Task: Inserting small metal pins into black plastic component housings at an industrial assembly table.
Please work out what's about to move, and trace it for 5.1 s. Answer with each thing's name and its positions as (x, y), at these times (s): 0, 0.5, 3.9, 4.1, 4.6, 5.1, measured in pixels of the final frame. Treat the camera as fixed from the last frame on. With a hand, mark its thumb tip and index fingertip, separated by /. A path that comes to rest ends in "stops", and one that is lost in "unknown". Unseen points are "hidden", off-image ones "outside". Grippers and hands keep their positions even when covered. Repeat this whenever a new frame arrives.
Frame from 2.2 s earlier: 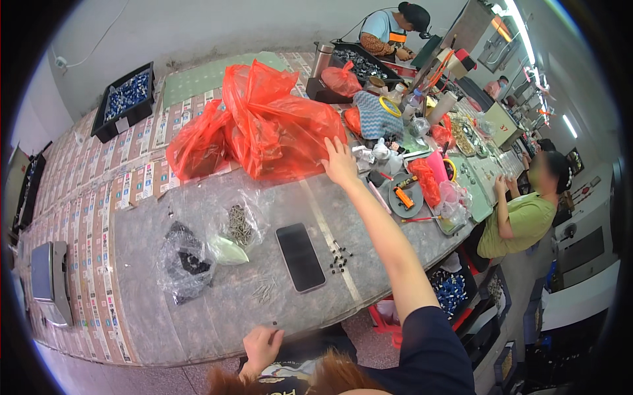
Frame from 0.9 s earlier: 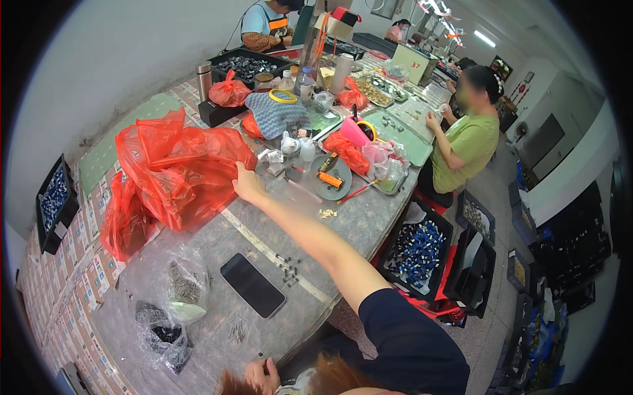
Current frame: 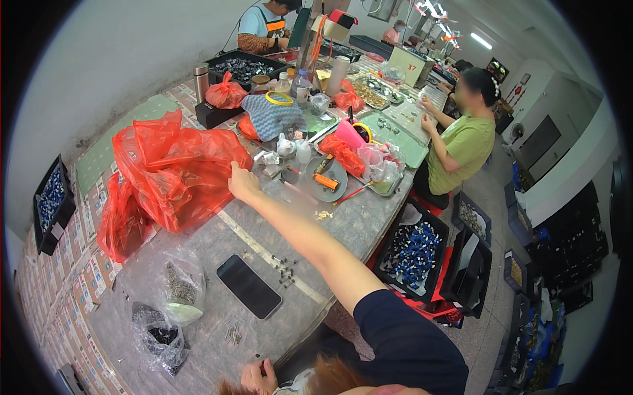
black housings joined by metal pins: (257, 356) (259, 355) (249, 357) (254, 358) (268, 361) (272, 360)
left hand: (265, 360)/(263, 364) (266, 358)/(263, 363) (251, 361)/(253, 365) (262, 366)/(261, 369) (279, 367)/(271, 367) (270, 370)/(280, 369)

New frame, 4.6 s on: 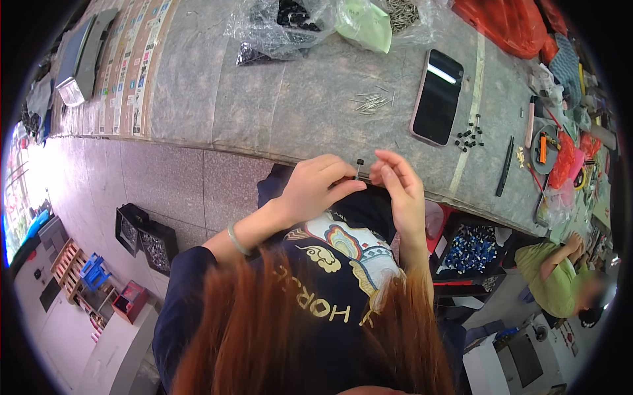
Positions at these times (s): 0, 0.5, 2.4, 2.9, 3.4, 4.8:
black housings joined by metal pins: (359, 167) (368, 173) hidden hidden hidden (394, 170)
left hand: (358, 184)/(352, 175) (353, 179)/(359, 189) (332, 184)/(325, 191) unknown
right hand: (385, 167)/(377, 155) (383, 178)/(375, 166) (335, 178)/(332, 182) (336, 177)/(336, 179) (338, 173)/(335, 177) (404, 177)/(402, 157)

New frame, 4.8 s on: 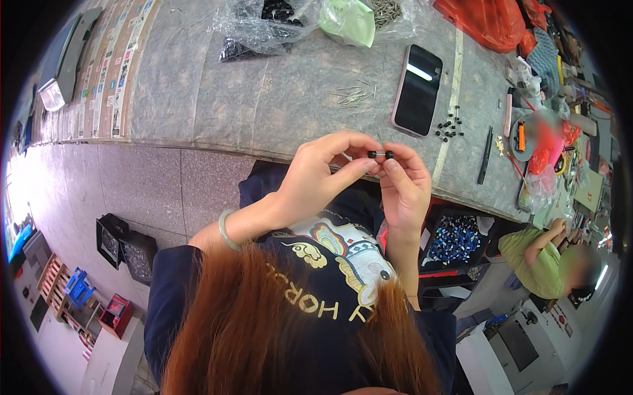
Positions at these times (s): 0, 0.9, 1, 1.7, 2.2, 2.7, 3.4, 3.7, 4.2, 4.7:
black housings joined by metal pins: (381, 155) (372, 167) (365, 168) (349, 160) hidden hidden (370, 165) (372, 171) (371, 177) (360, 175)
left hand: (369, 164)/(375, 146) (363, 164)/(365, 162) (357, 169)/(360, 165) (360, 168)/(362, 156) (357, 165)/(365, 160) (355, 164)/(363, 161) (354, 171)/(356, 158) (357, 177)/(359, 162) (355, 179)/(355, 168) (349, 177)/(348, 166)
right hand: (391, 162)/(387, 143) (395, 174)/(383, 169) (388, 173)/(377, 170) (358, 161)/(353, 162) (356, 168)/(352, 168) (355, 166)/(350, 168) (393, 169)/(379, 153) (384, 179)/(378, 164) (379, 184)/(378, 170) (371, 178)/(365, 167)

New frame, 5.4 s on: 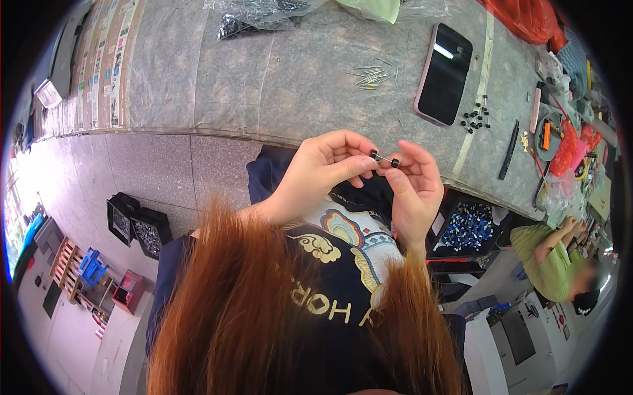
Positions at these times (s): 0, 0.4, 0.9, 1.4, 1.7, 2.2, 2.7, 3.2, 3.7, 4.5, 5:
black housings joined by metal pins: (385, 160) (387, 162) (384, 162) (386, 159) (385, 159) (373, 151) (379, 151) hidden hidden hidden hidden
left hand: (369, 162)/(373, 151) (368, 163)/(373, 154) (366, 167)/(372, 154) (363, 154)/(369, 156) (363, 150)/(371, 165) (357, 130)/(361, 159) (358, 129)/(365, 151) (371, 162)/(373, 166) (359, 154)/(358, 172) (356, 169)/(359, 171) (338, 155)/(336, 159)
right hand: (394, 168)/(397, 151) (393, 172)/(395, 156) (391, 170)/(391, 151) (397, 166)/(393, 151) (393, 167)/(394, 150) (385, 161)/(377, 143) (384, 162)/(385, 144) (366, 168)/(366, 153) (360, 157)/(360, 149) (350, 132)/(345, 123) (333, 121)/(336, 107)

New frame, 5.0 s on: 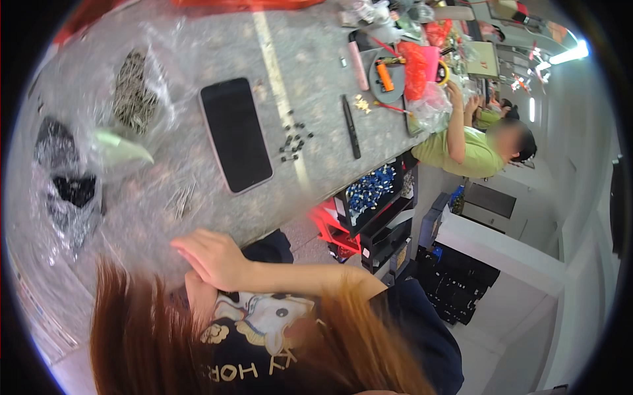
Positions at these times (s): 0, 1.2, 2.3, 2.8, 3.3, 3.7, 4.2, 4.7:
black housings joined by metal pins: hidden hidden (231, 260) (237, 257) (290, 167) stops
thin metal pins: hidden hidden hidden hidden hidden hidden (183, 168) (193, 198)
left hand: (213, 260)/(216, 259) (219, 260)/(222, 262) (215, 278)/(246, 285) (217, 277)/(219, 260) (204, 268)/(205, 253) (83, 239)/(86, 228) (80, 176)/(77, 166) (94, 218)/(87, 201)
right hand: (187, 255)/(179, 245) (190, 266)/(181, 247) (242, 261)/(220, 248) (248, 268)/(233, 251) (293, 171)/(287, 162) (309, 142)/(318, 128) (186, 169)/(185, 164) (192, 189)/(192, 186)

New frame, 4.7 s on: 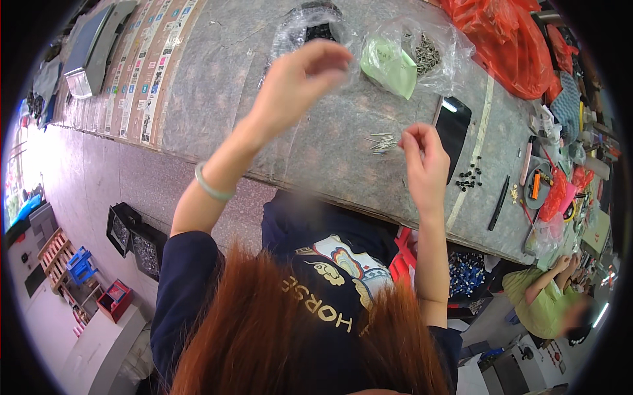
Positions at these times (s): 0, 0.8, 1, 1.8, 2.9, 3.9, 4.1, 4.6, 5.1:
small black plastic housing: hidden (382, 181) (381, 180) (359, 177) (345, 153) (335, 144) (328, 148) (301, 134) (298, 133)
thin metal pins: (400, 144) (389, 184) (388, 183) (364, 176) (353, 155) (339, 146) (333, 149) (307, 133) (304, 132)
left hand: (342, 79)/(347, 66) (377, 188)/(384, 172) (375, 188)/(380, 175) (354, 173)/(360, 171) (335, 152)/(347, 147) (330, 146)/(338, 140) (324, 148)/(332, 143) (297, 136)/(302, 131) (297, 136)/(303, 129)
right hand: (406, 138)/(406, 137) (398, 186)/(401, 181) (399, 187)/(400, 179) (373, 175)/(373, 162) (364, 157)/(366, 152) (346, 149)/(348, 132) (336, 152)/(335, 131) (335, 49)/(340, 47) (347, 68)/(348, 64)

